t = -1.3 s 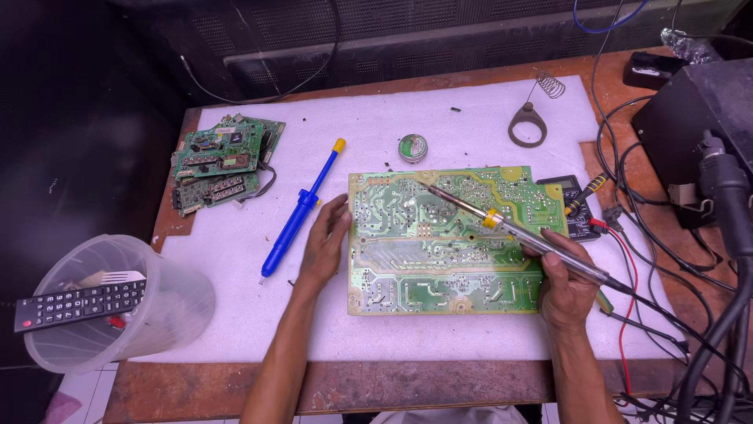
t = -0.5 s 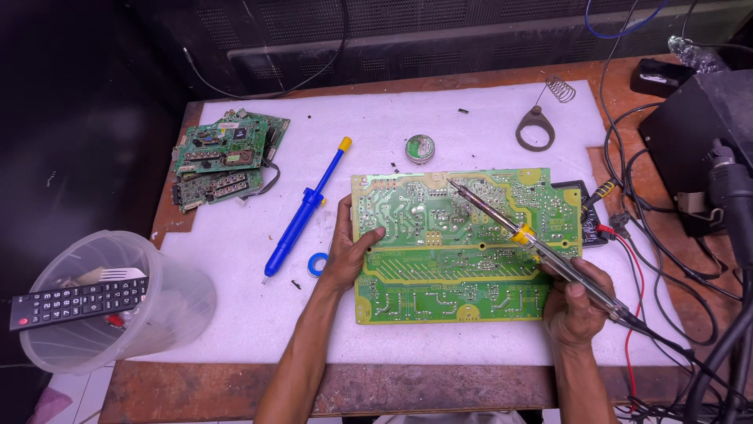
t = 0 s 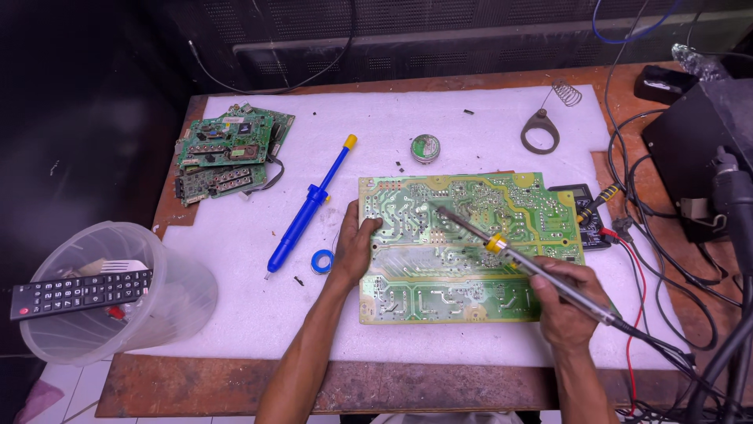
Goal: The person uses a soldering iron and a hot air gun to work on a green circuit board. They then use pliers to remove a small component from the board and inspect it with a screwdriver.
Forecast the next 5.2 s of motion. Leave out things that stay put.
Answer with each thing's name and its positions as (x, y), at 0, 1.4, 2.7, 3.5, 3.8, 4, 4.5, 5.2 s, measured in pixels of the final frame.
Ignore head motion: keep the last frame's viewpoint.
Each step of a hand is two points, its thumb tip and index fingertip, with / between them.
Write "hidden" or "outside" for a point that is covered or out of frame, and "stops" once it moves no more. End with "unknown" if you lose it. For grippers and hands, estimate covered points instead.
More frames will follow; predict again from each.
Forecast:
soldering iron with green handle: (521, 259) (476, 283) (481, 276) (563, 223) (544, 227) (515, 231) (479, 230) (489, 279)
blue and yellow desoldering pump: (313, 203) (315, 204) (316, 190) (446, 287) (460, 296) (471, 293) (463, 294) (312, 189)
left hand: (379, 219)/(377, 200) (319, 215)/(306, 194) (333, 200)/(323, 191) (434, 290)/(446, 267) (450, 279)/(457, 283) (470, 274)/(470, 282) (485, 277)/(479, 277) (341, 189)/(311, 172)
right hand: (531, 276)/(548, 268) (485, 303)/(487, 292) (493, 296)/(498, 285) (617, 264)/(591, 234) (589, 272)/(565, 245) (549, 275)/(527, 250) (511, 267)/(489, 246) (499, 294)/(500, 276)

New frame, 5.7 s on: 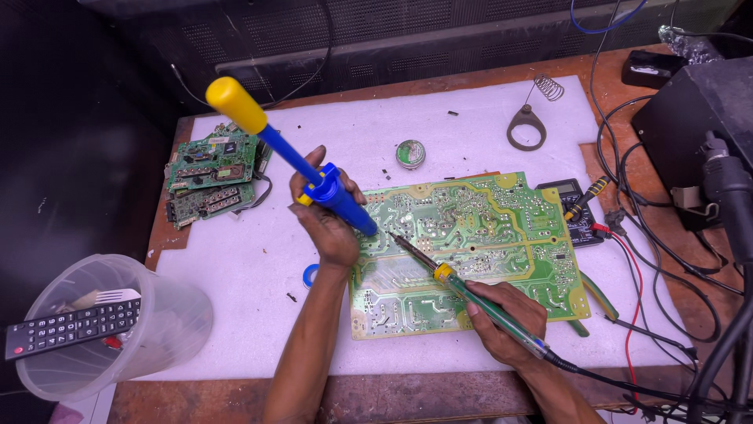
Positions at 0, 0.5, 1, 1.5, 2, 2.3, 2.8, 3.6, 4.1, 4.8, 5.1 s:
soldering iron with green handle: (464, 287) (452, 297) (451, 297) (452, 296) (446, 301) (446, 301) (447, 300) (449, 298) (484, 291) (560, 238) (528, 257)
blue and yellow desoldering pump: (322, 186) (333, 188) (335, 192) (333, 191) (333, 189) (334, 188) (330, 188) (330, 192) (353, 217) (431, 278) (458, 306)
left hand: (291, 208)/(322, 157) (317, 215)/(343, 164) (319, 219)/(342, 172) (317, 217)/(340, 169) (318, 214)/(340, 167) (317, 213)/(339, 167) (315, 215)/(337, 166) (311, 218)/(337, 169) (351, 246)/(365, 198) (443, 273)/(418, 270) (451, 285)/(453, 289)
right hand: (470, 303)/(470, 285) (458, 314)/(458, 297) (459, 315)/(458, 297) (458, 313)/(459, 296) (454, 319)/(449, 305) (454, 319)/(452, 305) (454, 318)/(453, 301) (455, 316)/(453, 300) (497, 307)/(497, 291) (622, 283)/(577, 256) (586, 304)/(545, 270)

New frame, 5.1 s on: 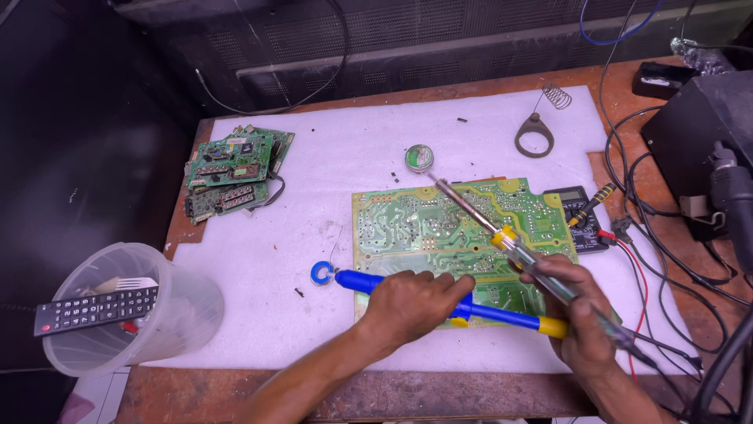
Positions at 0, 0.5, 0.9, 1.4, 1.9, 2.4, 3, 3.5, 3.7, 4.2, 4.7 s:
soldering iron with green handle: (525, 258) (496, 248) (612, 212) (451, 305) (444, 305) (433, 307) (436, 305) stops
blue and yellow desoldering pump: (456, 305) (466, 310) (447, 275) (294, 189) (312, 193) stops
left hand: (451, 285)/(453, 288) (489, 289)/(491, 286) (442, 272)/(443, 263) (281, 217)/(302, 164) (304, 217)/(321, 169) (307, 220)/(324, 170) stops
right hand: (580, 303)/(542, 271) (528, 280)/(506, 255) (642, 259)/(642, 230) (458, 320)/(453, 298) (449, 320)/(445, 299) (438, 324)/(434, 303) (440, 315)/(438, 298) stops

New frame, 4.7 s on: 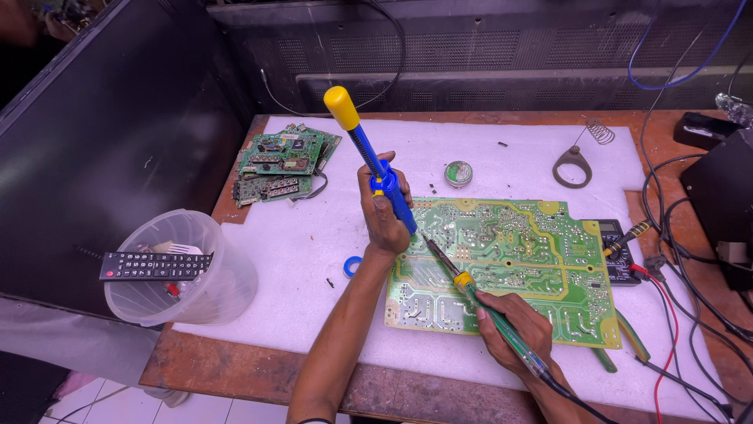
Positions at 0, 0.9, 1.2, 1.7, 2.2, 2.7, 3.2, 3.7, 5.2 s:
soldering iron with green handle: (478, 299) (473, 300) (477, 298) (479, 300) (478, 299) (479, 300) (485, 304) (577, 269) (536, 283)
blue and yellow desoldering pump: (381, 179) (386, 183) (385, 182) (381, 180) (385, 181) (393, 178) (413, 193) (424, 257) (474, 315)
left hand: (378, 200)/(392, 160) (381, 201)/(396, 159) (383, 199)/(396, 160) (376, 199)/(390, 160) (381, 198)/(393, 160) (387, 197)/(402, 159) (413, 207)/(428, 181) (445, 274)/(434, 249) (494, 312)/(502, 303)
right hand: (479, 310)/(478, 294) (477, 312)/(475, 296) (475, 310)/(477, 292) (478, 309)/(480, 292) (477, 307)/(479, 289) (477, 308)/(479, 290) (485, 310)/(485, 295) (586, 291)/(587, 271) (568, 307)/(540, 280)

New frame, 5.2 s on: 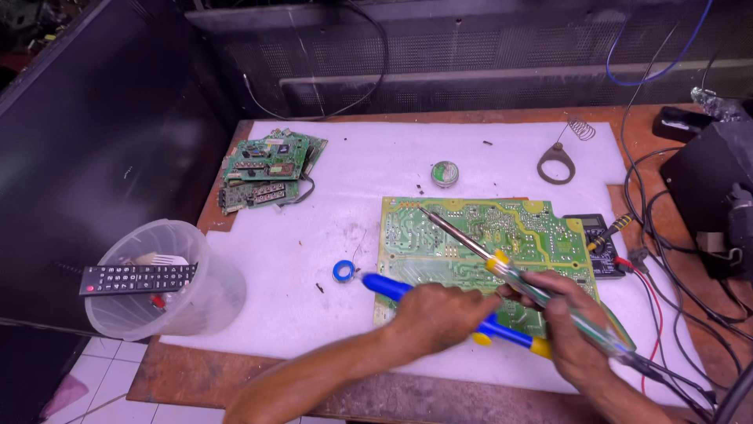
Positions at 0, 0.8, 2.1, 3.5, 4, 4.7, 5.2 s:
soldering iron with green handle: (520, 280) (492, 308) (492, 237) (448, 250) (466, 242) (490, 244) (493, 249)
blue and yellow desoldering pump: (461, 314) (457, 342) (250, 177) (307, 247) stops
black remote control: (138, 279) (138, 279) (138, 279) (135, 280) (140, 243) (65, 223) (151, 266)
left hand: (481, 311)/(488, 301) (489, 338)/(495, 329) (200, 203)/(257, 147) (110, 284)/(40, 291) (121, 231)/(96, 223) (5, 191)/(26, 211) (140, 244)/(115, 238)
right hand: (552, 303)/(525, 277) (546, 369)/(501, 322) (467, 287)/(472, 257) (435, 275)/(435, 267) (455, 269)/(450, 262) (475, 275)/(473, 266) (479, 283)/(476, 271)

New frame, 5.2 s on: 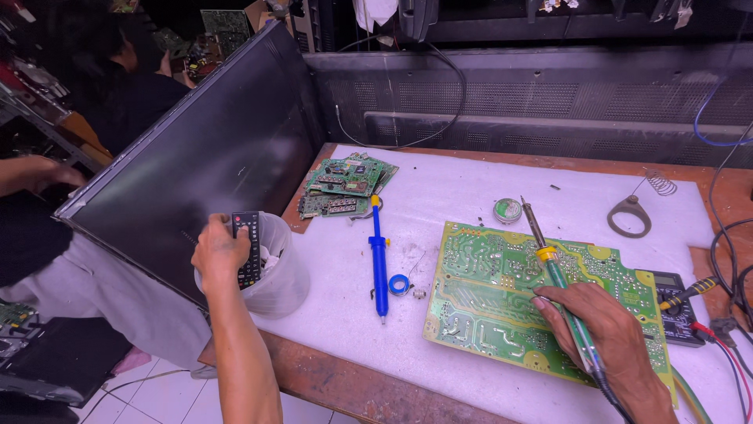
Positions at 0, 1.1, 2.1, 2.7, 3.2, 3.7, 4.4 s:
soldering iron with green handle: (557, 277) (557, 278) (489, 262) (578, 239) (571, 321) (643, 312) (541, 328)
blue and yellow desoldering pump: (379, 252) (379, 252) (380, 251) (432, 266) (515, 357) (478, 327) (439, 233)
black remote control: (246, 249) (239, 232) (245, 240) stops
left hand: (243, 228)/(226, 221) (225, 202)/(221, 202) (386, 260)/(368, 257) (434, 290)/(422, 261) (545, 406)/(554, 331) (477, 350)/(464, 312) (460, 254)/(449, 253)
right hand: (539, 306)/(537, 295) (543, 311)/(539, 300) (465, 284)/(467, 276) (540, 270)/(550, 247) (603, 386)/(572, 353) (656, 344)/(659, 302) (543, 348)/(542, 322)

